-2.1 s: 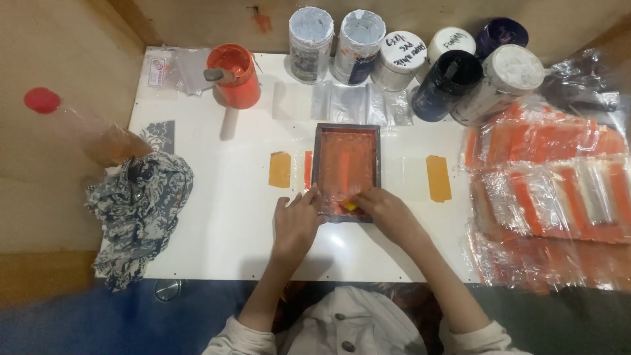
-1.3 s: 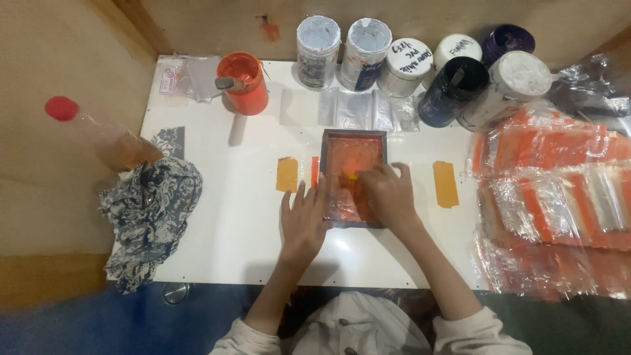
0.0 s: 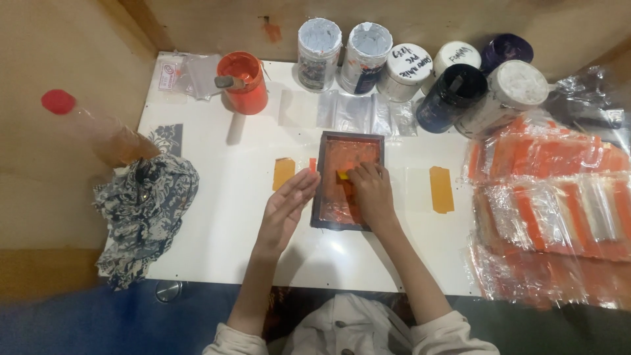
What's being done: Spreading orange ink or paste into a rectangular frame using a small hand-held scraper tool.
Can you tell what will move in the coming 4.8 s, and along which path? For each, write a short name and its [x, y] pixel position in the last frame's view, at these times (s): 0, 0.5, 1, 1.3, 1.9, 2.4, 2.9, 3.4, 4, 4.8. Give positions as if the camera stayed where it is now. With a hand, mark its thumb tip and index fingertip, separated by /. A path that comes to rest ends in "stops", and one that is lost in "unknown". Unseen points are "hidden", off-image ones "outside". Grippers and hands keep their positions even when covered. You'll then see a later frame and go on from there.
small yellow scraper: [343, 176] [343, 174] [343, 174] [343, 175] [340, 193] [352, 216] [355, 161] [352, 173] [342, 202] [351, 194]
left hand: [300, 194]/[307, 170] [308, 198]/[309, 186] [321, 192]/[313, 193] [325, 222]/[325, 166] [322, 221]/[326, 176] stops
right hand: [353, 179]/[348, 174] [354, 178]/[348, 173] [353, 177]/[348, 173] [352, 178]/[347, 174] [343, 200]/[344, 190] [358, 216]/[352, 211] [362, 163]/[358, 158] [365, 178]/[356, 168] [345, 209]/[345, 200] [357, 201]/[354, 193]

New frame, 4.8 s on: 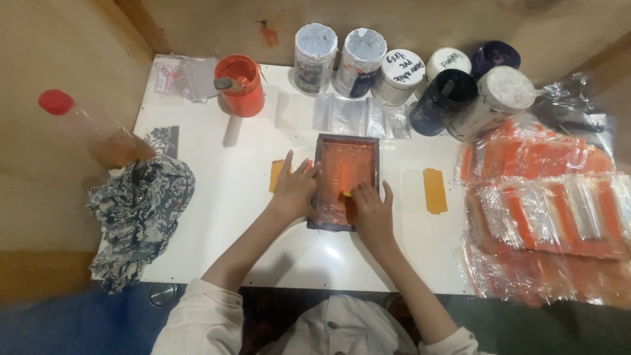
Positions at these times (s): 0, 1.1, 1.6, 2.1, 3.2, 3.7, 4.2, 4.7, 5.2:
small yellow scraper: [347, 194] [343, 164] [354, 164] [347, 191] [353, 151] [329, 173] [331, 209] [353, 217] [343, 162]
left hand: [321, 222]/[322, 175] [320, 221]/[324, 175] [314, 227]/[323, 176] [313, 225]/[322, 173] [317, 229]/[324, 174] [317, 228]/[324, 156] [316, 229]/[324, 162] stops
right hand: [354, 202]/[350, 193] [352, 171]/[344, 164] [364, 164]/[356, 162] [348, 195]/[348, 187] [359, 158]/[355, 153] [329, 177]/[325, 169] [327, 204]/[326, 200] [355, 214]/[350, 214] [349, 161]/[347, 158]

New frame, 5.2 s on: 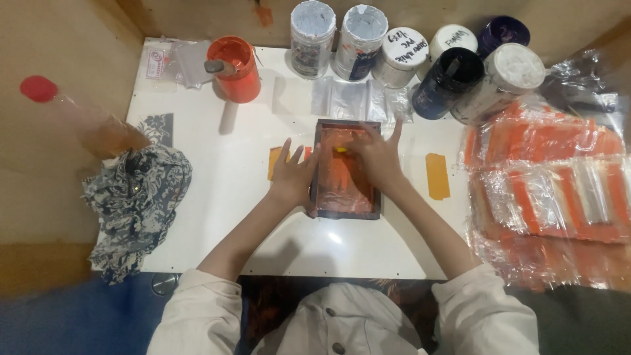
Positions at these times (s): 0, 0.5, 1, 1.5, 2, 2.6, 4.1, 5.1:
small yellow scraper: [341, 149] [347, 143] [349, 177] [340, 163] [348, 161] [330, 172] [344, 150] [350, 150]
right hand: [347, 148]/[346, 145] [353, 143]/[351, 139] [351, 182]/[353, 174] [351, 168]/[350, 162] [365, 167]/[357, 161] [333, 181]/[328, 170] [349, 148]/[346, 145] [355, 151]/[352, 146]

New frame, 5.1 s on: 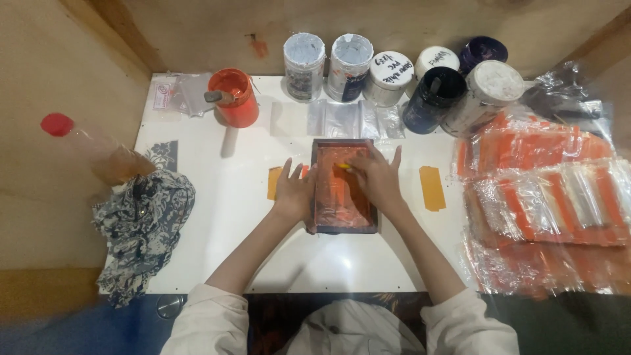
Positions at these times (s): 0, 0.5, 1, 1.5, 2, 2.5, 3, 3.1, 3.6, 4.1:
small yellow scraper: [346, 166] [354, 164] [334, 183] [339, 203] [342, 199] [349, 159] [345, 204] [345, 205] [344, 187] [336, 208]
left hand: [315, 232]/[317, 172] [316, 234]/[318, 171] [311, 230]/[319, 171] [312, 232]/[319, 203] [312, 230]/[317, 208] [319, 233]/[315, 219] [320, 227]/[320, 209] [321, 228]/[321, 176] [328, 236]/[319, 173] [328, 235]/[319, 174]
right hand: [351, 166]/[348, 162] [357, 169]/[356, 169] [337, 196]/[335, 183] [344, 204]/[344, 199] [346, 205]/[344, 201] [354, 157]/[352, 155] [349, 211]/[346, 201] [352, 211]/[346, 202] [355, 189]/[349, 186] [337, 213]/[337, 205]

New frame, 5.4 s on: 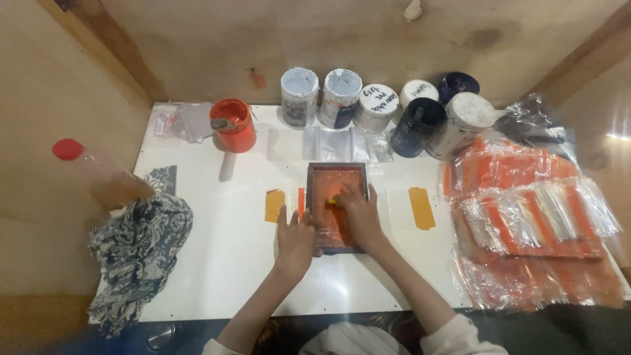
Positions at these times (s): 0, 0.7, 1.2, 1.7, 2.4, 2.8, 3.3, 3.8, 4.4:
small yellow scraper: [333, 200] [332, 186] [341, 208] [339, 213] [339, 183] [330, 216] [334, 179] [328, 201] [326, 211]
right hand: [332, 207]/[333, 202] [340, 195]/[332, 187] [355, 212]/[345, 208] [339, 222]/[337, 213] [347, 186]/[340, 185] [336, 221]/[331, 215] [341, 182]/[338, 180] [329, 204]/[327, 198] [335, 219]/[328, 209]

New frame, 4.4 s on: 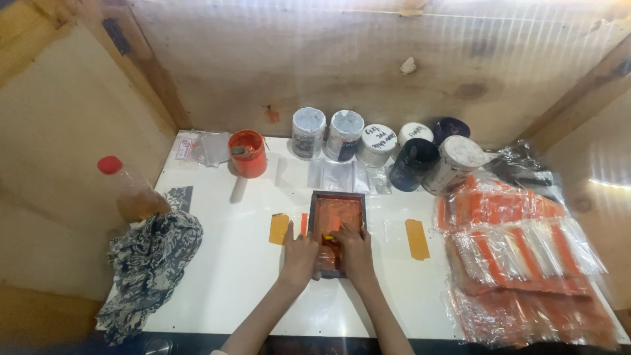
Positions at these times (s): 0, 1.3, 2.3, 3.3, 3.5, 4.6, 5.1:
small yellow scraper: [328, 237] [339, 208] [335, 243] [335, 253] [336, 245] [333, 250] [333, 253]
right hand: [336, 245]/[330, 235] [345, 209]/[341, 206] [340, 247]/[334, 241] [338, 259]/[336, 253] [342, 248]/[339, 243] [344, 258]/[335, 250] [339, 262]/[333, 251]

